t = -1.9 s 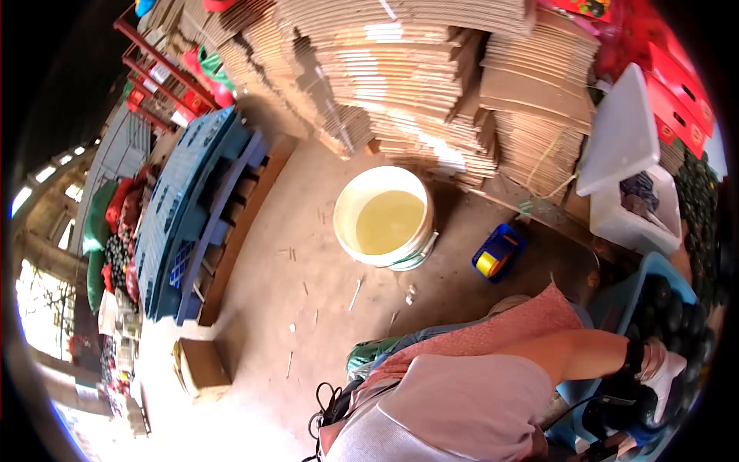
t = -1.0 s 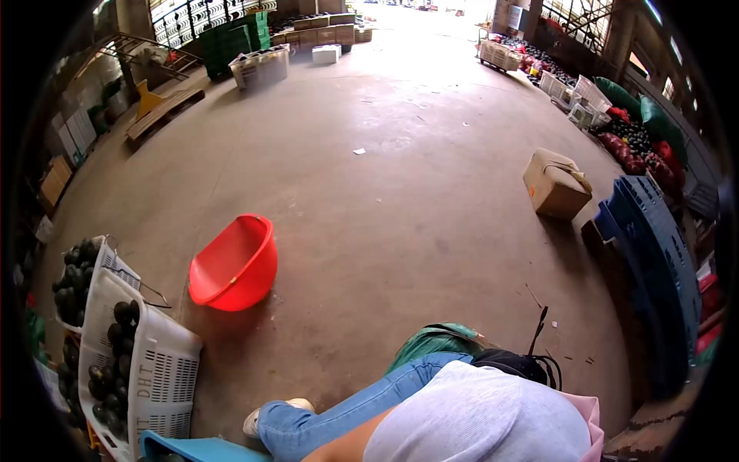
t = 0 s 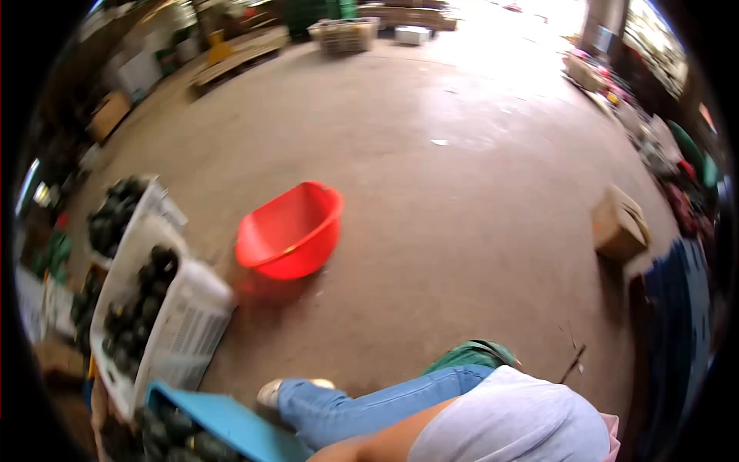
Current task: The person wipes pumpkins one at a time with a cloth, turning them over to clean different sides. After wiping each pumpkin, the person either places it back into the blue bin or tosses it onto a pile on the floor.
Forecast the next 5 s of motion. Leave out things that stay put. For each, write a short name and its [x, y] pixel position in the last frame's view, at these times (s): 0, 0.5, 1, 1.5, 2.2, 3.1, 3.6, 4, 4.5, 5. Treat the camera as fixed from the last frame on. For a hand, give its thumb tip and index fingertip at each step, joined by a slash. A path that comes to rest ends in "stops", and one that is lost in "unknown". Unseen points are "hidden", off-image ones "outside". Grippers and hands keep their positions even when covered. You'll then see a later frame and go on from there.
left hand: outside/[218, 460] outside outside outside outside outside outside outside outside unknown

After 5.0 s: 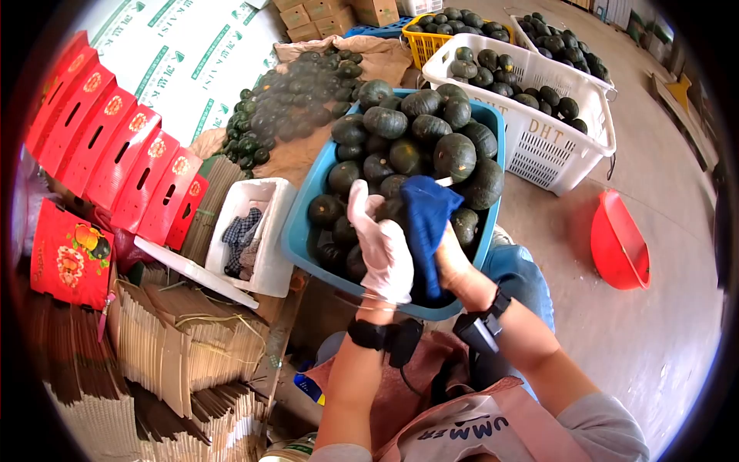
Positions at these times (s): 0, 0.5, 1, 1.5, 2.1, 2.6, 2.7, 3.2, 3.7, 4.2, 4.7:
blue cloth: [427, 219] [441, 250] [444, 252] [455, 220] [439, 206] [431, 204] [428, 210] [419, 231] [419, 229] [426, 225] [419, 227]
green pumpkin with yellow patch: [394, 225] [411, 237] [411, 235] hidden hidden hidden hidden hidden hidden hidden hidden
dark green pumpkin: hidden hidden hidden hidden [422, 233] [412, 226] [411, 230] [405, 236] [408, 233] [408, 241] [399, 233]
left hand: [389, 219]/[352, 184] [433, 250]/[420, 215] [389, 222]/[403, 216] [415, 186]/[400, 169] [423, 213]/[420, 199] [406, 199]/[406, 180] [407, 202]/[408, 181] [401, 198]/[388, 183] [368, 207]/[367, 175] [392, 205]/[417, 211] [387, 201]/[385, 192]
right hand: [421, 205]/[408, 198] [437, 212]/[433, 209] [436, 217]/[424, 212] [438, 220]/[429, 218] [424, 193]/[412, 197] [430, 187]/[417, 185] [432, 191]/[420, 189] [419, 210]/[406, 209] [417, 207]/[409, 203] [401, 245]/[406, 234] [414, 225]/[416, 202]

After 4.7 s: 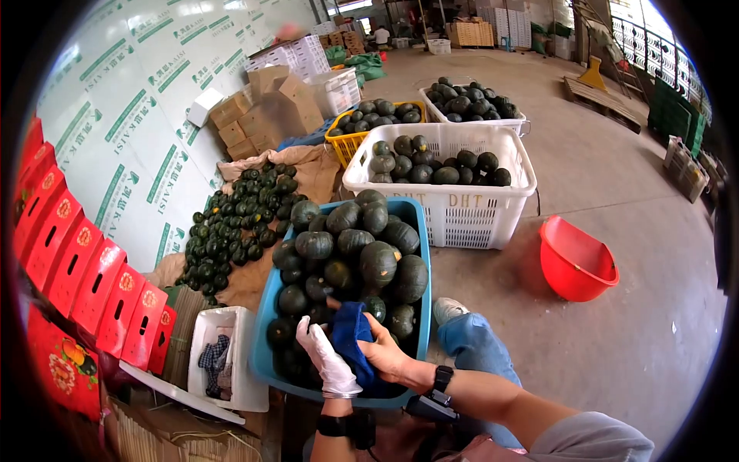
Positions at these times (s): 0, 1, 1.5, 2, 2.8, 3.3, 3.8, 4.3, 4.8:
blue cloth: [351, 337] [339, 340] [371, 318] [364, 346] [388, 335] [356, 319] [363, 328] [356, 325] [368, 329]
dark green pumpkin: [335, 346] [338, 358] [352, 340] [298, 303] hidden hidden hidden hidden hidden
dark green pumpkin: hidden hidden hidden hidden [328, 296] [352, 347] [345, 340] [332, 342] [342, 338]
left hand: [316, 324]/[317, 315] [314, 341]/[334, 328] [379, 344]/[344, 319] [277, 294]/[286, 280] [315, 287]/[330, 281] [347, 330]/[346, 318] [329, 318]/[342, 309] [294, 326]/[323, 311] [356, 337]/[338, 320]
right hand: [345, 338]/[345, 317] [330, 352]/[343, 321] [369, 303]/[351, 309] [356, 333]/[357, 322] [396, 314]/[374, 310] [347, 304]/[339, 312] [346, 319]/[351, 314] [346, 314]/[335, 313] [358, 298]/[343, 303]

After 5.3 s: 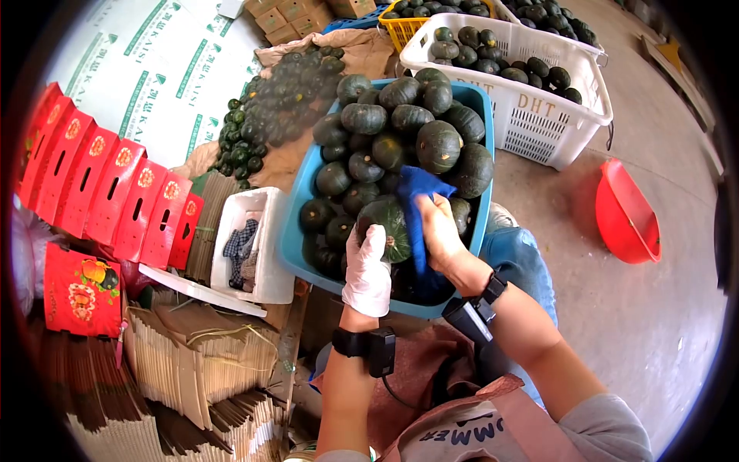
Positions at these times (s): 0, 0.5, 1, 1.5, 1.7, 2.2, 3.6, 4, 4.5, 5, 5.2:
blue cloth: [419, 208] [420, 211] [411, 228] [423, 225] [419, 230] [426, 229] [439, 219] [414, 239] [422, 238] [425, 256] [411, 249]
dark green pumpkin: [386, 230] [378, 236] [376, 236] [385, 239] [381, 238] [380, 236] [414, 247] [396, 249] [401, 250] [378, 245] [275, 144]
left hand: [376, 221]/[380, 202] [366, 233]/[368, 208] [367, 231]/[363, 209] [377, 234]/[369, 211] [378, 236]/[371, 211] [367, 235]/[369, 208] [441, 275]/[404, 209] [418, 270]/[384, 212] [429, 270]/[390, 217] [352, 225]/[363, 211] [282, 171]/[293, 171]
right hand: [407, 194]/[397, 190] [403, 215]/[391, 197] [404, 220]/[385, 205] [400, 224]/[388, 198] [404, 224]/[391, 200] [409, 217]/[395, 195] [426, 196]/[416, 197] [402, 227]/[399, 215] [405, 228]/[399, 219] [409, 229]/[397, 234] [404, 219]/[391, 228]

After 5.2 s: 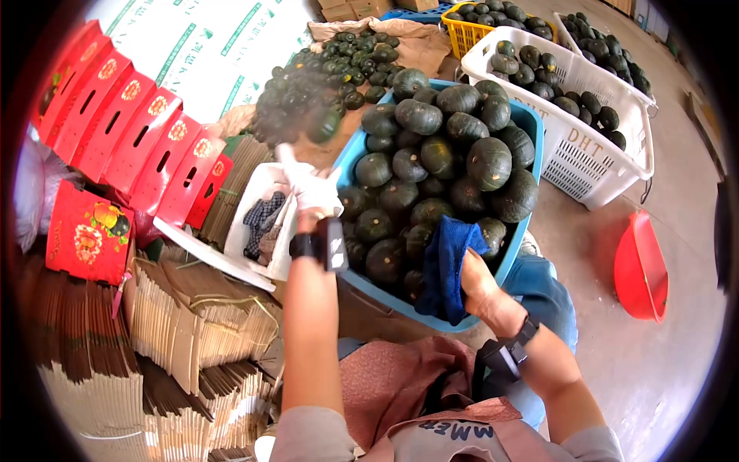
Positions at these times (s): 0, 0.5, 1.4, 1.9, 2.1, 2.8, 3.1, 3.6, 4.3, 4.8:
blue cloth: [448, 263] [450, 245] [447, 223] [454, 228] [463, 220] [444, 238] [463, 238] [470, 234] [478, 236] [468, 244]
dark green pumpkin: [323, 124] hidden hidden hidden hidden hidden [313, 156] stops
small dark green pumpkin: [352, 201] [359, 193] hidden hidden hidden hidden [460, 267] [434, 244] [434, 283] hidden
left hand: [329, 154]/[338, 156] [373, 193]/[357, 181] [446, 214]/[446, 207] [471, 221]/[464, 207] [475, 223]/[466, 206] [458, 243]/[451, 217] [450, 247]/[440, 213] [456, 260]/[418, 202] [459, 282]/[427, 240] [383, 215]/[359, 217]
right hand: [447, 232]/[432, 238] [449, 221]/[421, 222] [444, 217]/[437, 212] [407, 252]/[410, 253] [443, 212]/[428, 216] [437, 230]/[434, 221] [445, 234]/[436, 224] [468, 210]/[454, 198] [476, 213]/[456, 213] [501, 199]/[467, 198]

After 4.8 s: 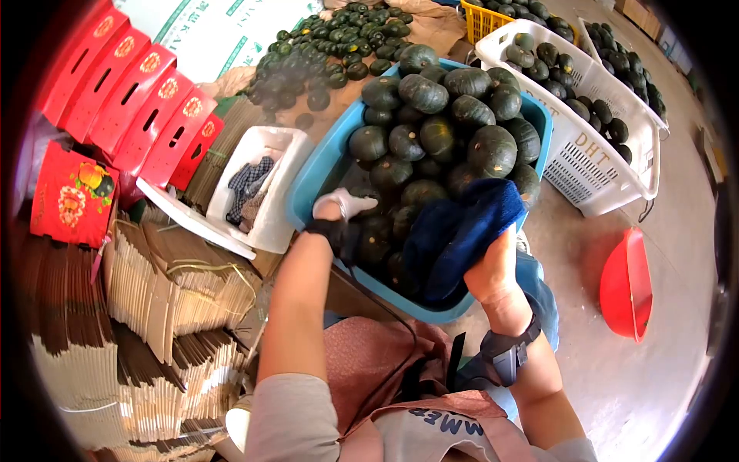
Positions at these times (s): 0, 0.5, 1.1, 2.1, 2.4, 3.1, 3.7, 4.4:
blue cloth: [462, 237] [431, 200] [457, 215] [437, 232] [461, 229] [460, 252] [455, 264] [454, 228]
green pumpkin with light stripe: hidden [407, 210] [432, 193] [414, 212] [435, 229] [433, 232] [443, 219] [429, 243]
left hand: [373, 191]/[348, 190] [423, 224]/[408, 182] [456, 204]/[404, 155] [413, 198]/[411, 178] [424, 217]/[431, 192] [454, 263]/[430, 195] [475, 237]/[422, 191] [418, 215]/[425, 191]
right hand: [504, 194]/[467, 187] [421, 206]/[427, 187] [469, 180]/[436, 167] [437, 213]/[422, 202] [472, 191]/[436, 185] [477, 203]/[445, 197] [466, 212]/[428, 205] [454, 202]/[432, 202]

